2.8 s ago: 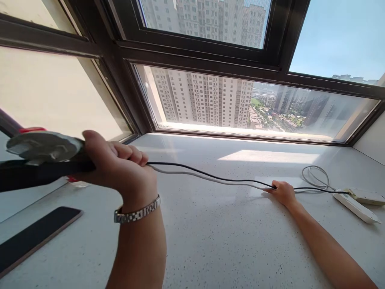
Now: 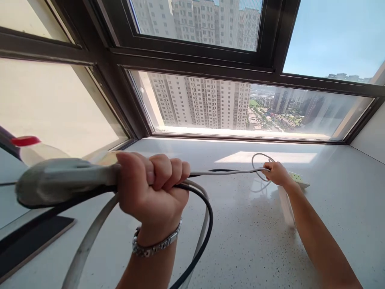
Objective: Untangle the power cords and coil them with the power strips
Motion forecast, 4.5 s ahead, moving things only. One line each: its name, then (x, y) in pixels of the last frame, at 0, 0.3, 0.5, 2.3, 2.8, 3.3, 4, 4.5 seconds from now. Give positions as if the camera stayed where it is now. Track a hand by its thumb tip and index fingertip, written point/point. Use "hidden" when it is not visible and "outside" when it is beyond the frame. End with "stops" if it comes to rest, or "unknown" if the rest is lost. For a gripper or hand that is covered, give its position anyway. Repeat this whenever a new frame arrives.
black and gray power cords: (180, 197) (181, 195) (184, 195) hidden hidden (116, 174) (141, 166) (122, 162)
cream yellow power strip: (297, 180) (300, 177) (302, 175) (266, 205) (231, 213) (272, 185) (285, 193) (274, 199)
white power strip: (287, 207) (271, 193) (281, 181) (240, 189) (240, 189) (287, 198) (336, 199) (364, 200)
left hand: (122, 144)/(146, 187) (77, 150)/(121, 195) (116, 150)/(142, 188) unknown
right hand: (259, 169)/(267, 175) (276, 160)/(282, 168) (290, 151)/(297, 158) (291, 228)/(283, 219) (233, 228)/(213, 198) (269, 195)/(258, 178) (290, 199)/(289, 187) (333, 188)/(330, 191)

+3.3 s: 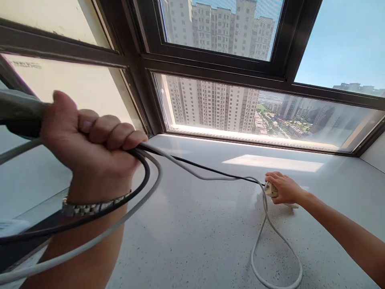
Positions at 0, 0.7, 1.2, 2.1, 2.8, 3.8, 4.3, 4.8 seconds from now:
black and gray power cords: (144, 165) (163, 160) (148, 155) (157, 159) (141, 171) (169, 181) (149, 193) (213, 168)
cream yellow power strip: (276, 191) (288, 200) (276, 206) (262, 197) (278, 184) (279, 213) (279, 213) (298, 203)
white power strip: (291, 204) (341, 211) (371, 216) outside stops
left hand: (49, 93)/(77, 134) (126, 105)/(138, 130) (80, 102)/(99, 123) (102, 112)/(117, 137) (147, 124)/(150, 142) (182, 134)/(178, 153) (140, 137)/(151, 161) (215, 140)/(204, 148)
right hand: (272, 200)/(263, 183) (293, 206)/(293, 194) (338, 201)/(335, 203) (261, 207)/(260, 188) (279, 192)/(282, 186) (282, 168)/(283, 162) (241, 213)/(246, 212) (257, 187)/(261, 195)

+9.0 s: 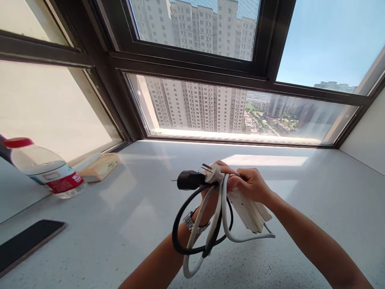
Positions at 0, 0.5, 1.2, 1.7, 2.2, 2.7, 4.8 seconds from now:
black and gray power cords: (205, 217) (200, 199) (228, 173) (233, 174) (230, 174) (234, 172) (225, 178)
cream yellow power strip: (247, 209) (230, 203) (215, 205) (219, 204) (219, 203) (224, 197) (229, 209)
white power strip: (262, 211) (254, 215) (221, 181) (222, 182) (221, 181) (218, 180) hidden
left hand: (235, 179)/(230, 177) (227, 156)/(217, 170) (227, 160)/(222, 159) (227, 157)/(224, 163) (207, 141)/(201, 154) (191, 139)/(180, 153) unknown
right hand: (230, 176)/(239, 187) (248, 193)/(230, 177) (239, 164)/(234, 167) (256, 148)/(241, 169) (249, 154)/(243, 170) (257, 153)/(255, 165) (225, 181)/(227, 167)

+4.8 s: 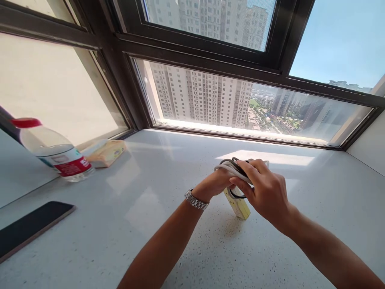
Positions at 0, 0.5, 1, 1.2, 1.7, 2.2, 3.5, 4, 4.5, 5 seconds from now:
black and gray power cords: (235, 173) (242, 172) (242, 177) (242, 177) (247, 172) (260, 167) (252, 170) (252, 178) (249, 180) (249, 191)
cream yellow power strip: (238, 204) (245, 205) (245, 206) (242, 205) (238, 196) (252, 204) (265, 216) (265, 216) (256, 216) (201, 207)
white power strip: hidden hidden (213, 187) (212, 185) (212, 182) (216, 176) stops
right hand: (235, 176)/(236, 162) (238, 181)/(249, 178) (255, 176)/(265, 150) (251, 172)/(257, 150) (264, 156)/(268, 153) (257, 174)/(265, 148) (245, 176)/(256, 144) (259, 167)/(250, 155) (253, 203)/(259, 198) (190, 267)/(184, 238)

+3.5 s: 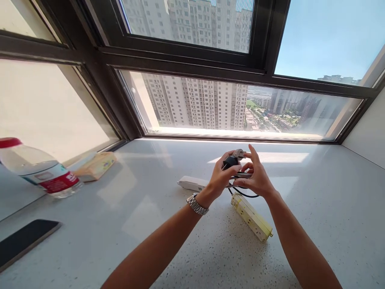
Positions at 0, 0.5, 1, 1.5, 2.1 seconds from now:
black and gray power cords: (239, 173) (240, 180) (237, 183) (239, 194) (226, 215)
cream yellow power strip: (252, 218) (252, 218) (246, 219) (184, 215) (135, 248)
left hand: (241, 167)/(241, 155) (246, 196)/(237, 160) (238, 179)/(231, 154) (246, 181)/(245, 169) (226, 211)/(226, 196)
right hand: (233, 179)/(244, 146) (244, 169)/(238, 157) (245, 206)/(252, 200) (176, 279)/(173, 248) (222, 245)/(224, 203)

